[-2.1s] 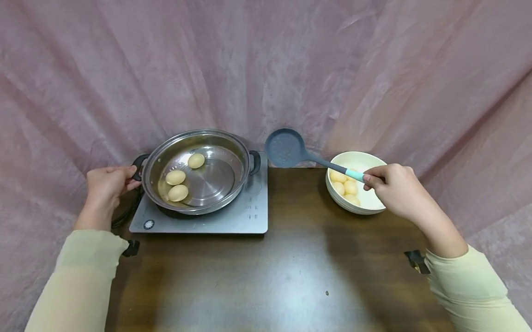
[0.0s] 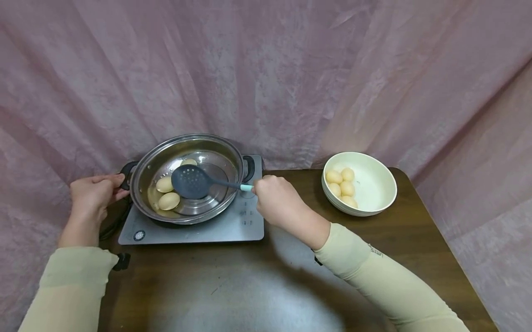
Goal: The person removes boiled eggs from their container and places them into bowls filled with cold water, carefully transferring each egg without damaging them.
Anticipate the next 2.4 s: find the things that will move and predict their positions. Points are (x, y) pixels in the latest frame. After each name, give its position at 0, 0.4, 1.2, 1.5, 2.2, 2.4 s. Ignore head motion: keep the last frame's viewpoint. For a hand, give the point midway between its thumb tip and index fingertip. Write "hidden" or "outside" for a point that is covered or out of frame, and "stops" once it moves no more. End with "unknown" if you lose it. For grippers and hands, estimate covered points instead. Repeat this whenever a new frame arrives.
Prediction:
gray slotted spoon with mint band: (212, 182) (204, 189) (202, 200) (202, 196) (214, 178) (215, 177)
boiled egg: (169, 201) (173, 209) (179, 212) (173, 209) (187, 186) (187, 184)
right hand: (255, 195) (249, 200) (249, 202) (252, 201) (265, 189) (266, 188)

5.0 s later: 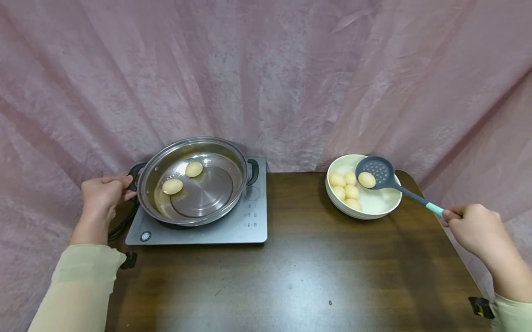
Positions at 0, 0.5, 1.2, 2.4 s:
gray slotted spoon with mint band: (397, 186) (398, 187) (403, 180) (310, 167)
boiled egg: (367, 180) (367, 182) (365, 191) hidden
right hand: (437, 212) (438, 214) (444, 215) (364, 191)

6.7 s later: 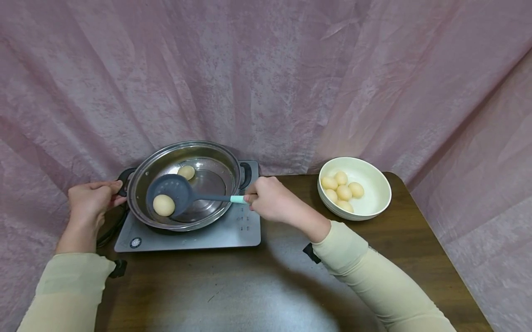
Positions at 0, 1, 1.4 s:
gray slotted spoon with mint band: (195, 196) (211, 186) (222, 180)
boiled egg: (164, 205) (180, 192) (191, 183)
right hand: (245, 203) (258, 195) (270, 191)

